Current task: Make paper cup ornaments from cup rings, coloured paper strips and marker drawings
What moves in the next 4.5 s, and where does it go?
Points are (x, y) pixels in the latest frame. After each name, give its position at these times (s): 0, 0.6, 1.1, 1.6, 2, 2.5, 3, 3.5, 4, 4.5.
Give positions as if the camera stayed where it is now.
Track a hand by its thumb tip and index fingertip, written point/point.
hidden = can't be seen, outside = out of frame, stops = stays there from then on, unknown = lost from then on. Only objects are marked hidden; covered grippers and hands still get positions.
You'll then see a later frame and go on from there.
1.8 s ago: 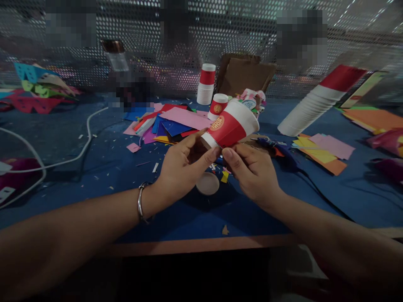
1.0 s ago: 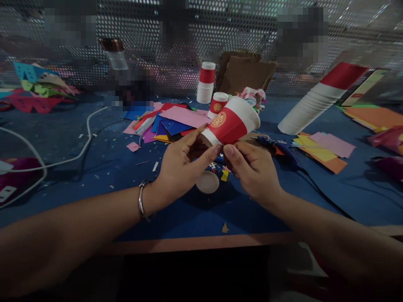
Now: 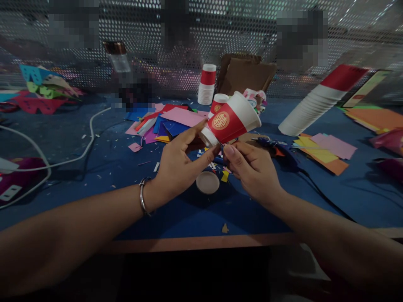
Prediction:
red and white paper cup: (231, 121) (234, 123) (236, 123) (233, 123) (233, 123) (219, 136) stops
white paper cup base: (210, 138) (212, 140) (214, 143) (212, 142) (212, 142) (191, 127) (192, 130) (188, 128) (192, 132) (192, 133)
small dark metal snips: hidden hidden hidden hidden hidden (239, 145) (227, 146) (225, 139) (223, 140) (222, 137)
left hand: (225, 152)/(214, 121) (221, 154)/(212, 120) (223, 155)/(219, 125) (224, 154)/(215, 125) (222, 155)/(215, 128) (198, 133)/(194, 116) (195, 130)/(198, 125) (192, 125)/(192, 120) (196, 126)/(198, 124) (191, 128)/(196, 124)
right hand: (222, 146)/(231, 167) (223, 146)/(235, 168) (224, 145)/(235, 170) (223, 144)/(232, 168) (222, 143)/(230, 164) (237, 132)/(237, 151) (216, 150)/(226, 139) (217, 147)/(227, 137) (214, 146)/(226, 136) (221, 143)/(226, 133)

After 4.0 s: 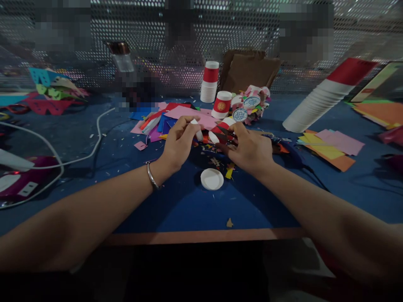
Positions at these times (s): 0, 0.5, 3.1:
white paper cup base: (196, 129) (196, 130) (207, 137)
left hand: (200, 124)/(202, 122) (195, 126)/(200, 121) (208, 138)/(197, 140)

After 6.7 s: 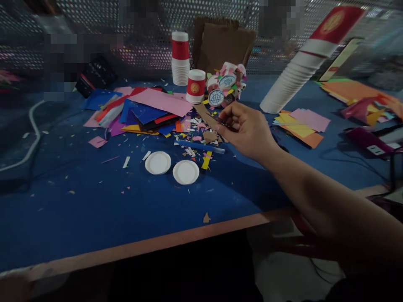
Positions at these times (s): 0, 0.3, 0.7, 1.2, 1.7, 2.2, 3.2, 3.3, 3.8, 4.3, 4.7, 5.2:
white paper cup base: (186, 172) (186, 172) (186, 172) (186, 172) (182, 149) (173, 144) (169, 136) (171, 137) (171, 134) (171, 136) (174, 139) (174, 141)
small dark metal snips: (225, 123) (222, 126) (216, 128) (198, 158) (199, 135) (197, 131) (184, 144) (184, 144) (185, 144) stops
right hand: (215, 128)/(221, 125) (215, 131)/(221, 126) (209, 134)/(216, 130) (191, 166)/(196, 163) (185, 140)/(191, 139) (181, 137)/(188, 138) (177, 149)/(189, 153) (178, 147)/(190, 153) (179, 151)/(191, 156) (181, 147)/(193, 152) (182, 146)/(196, 155) (181, 145)/(200, 156)

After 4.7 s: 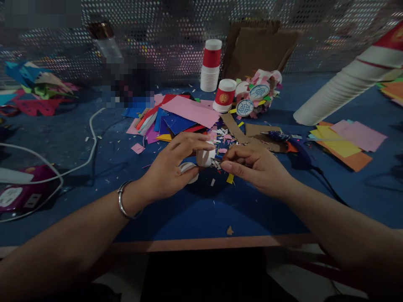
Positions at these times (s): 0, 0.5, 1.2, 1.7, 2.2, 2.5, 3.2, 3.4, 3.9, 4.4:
white paper cup base: (205, 155) (205, 157) (213, 182) (213, 186) (213, 192) (213, 189) (207, 171) (207, 173) (213, 174) (212, 175)
small dark metal snips: (220, 162) (220, 163) (229, 168) (229, 169) (230, 164) (231, 161) (222, 162) (223, 166) (232, 169) (231, 170)
left hand: (201, 167)/(215, 150) (201, 167)/(215, 151) (220, 169)/(220, 190) (216, 191)/(215, 189) (228, 195)/(219, 191) (227, 189)/(217, 189) (216, 170)/(212, 173) (217, 173)/(216, 175) (219, 179)/(217, 182) (221, 179)/(215, 184)
right hand: (216, 167)/(226, 172) (218, 169)/(230, 175) (218, 172)/(225, 172) (217, 176)/(224, 177) (215, 185)/(225, 180) (217, 182)/(224, 178) (218, 171)/(225, 172) (217, 173)/(227, 175) (221, 179)/(230, 178) (220, 178)/(231, 179)

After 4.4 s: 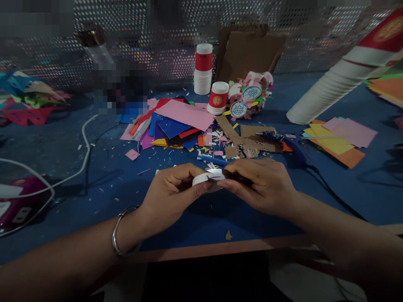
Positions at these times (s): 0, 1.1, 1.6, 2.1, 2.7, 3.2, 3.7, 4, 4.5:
white paper cup base: (208, 180) (202, 181) (200, 172) (205, 176) (208, 167) (215, 184) (210, 178) (198, 166) (200, 163)
small dark metal snips: (227, 174) (215, 169) (219, 163) (231, 166) (231, 164) (233, 161) (235, 152) (227, 158) (217, 173)
left hand: (216, 183)/(211, 189) (216, 180)/(208, 181) (211, 172)/(202, 167) (219, 184)/(196, 173) (208, 164)/(199, 168) (208, 162)/(222, 183) (215, 195)/(212, 158) (206, 186)/(207, 151) (203, 179)/(203, 148)
right hand: (216, 183)/(227, 183) (216, 170)/(230, 183) (213, 171)/(229, 177) (210, 178)/(223, 177) (212, 177)/(220, 175) (213, 179)/(222, 173) (220, 166)/(221, 162) (224, 163)/(226, 168) (211, 180)/(211, 175)

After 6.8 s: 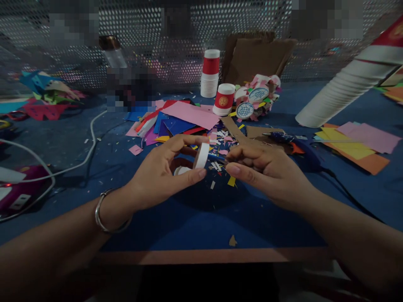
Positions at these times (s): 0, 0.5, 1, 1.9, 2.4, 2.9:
white paper cup base: (201, 157) (214, 182) (213, 188) (212, 187) (195, 161) (193, 161)
small dark metal snips: (225, 163) (236, 163) (234, 169) (236, 160) (228, 155) (218, 160)
left hand: (208, 173)/(210, 143) (223, 164)/(217, 189) (228, 194)/(221, 191) (230, 186)/(221, 193) (207, 153)/(203, 153) (208, 157)/(193, 162)
right hand: (219, 166)/(227, 171) (218, 171)/(231, 174) (214, 177)/(224, 178) (214, 178)/(228, 179) (225, 150)/(227, 169) (213, 165)/(222, 169)

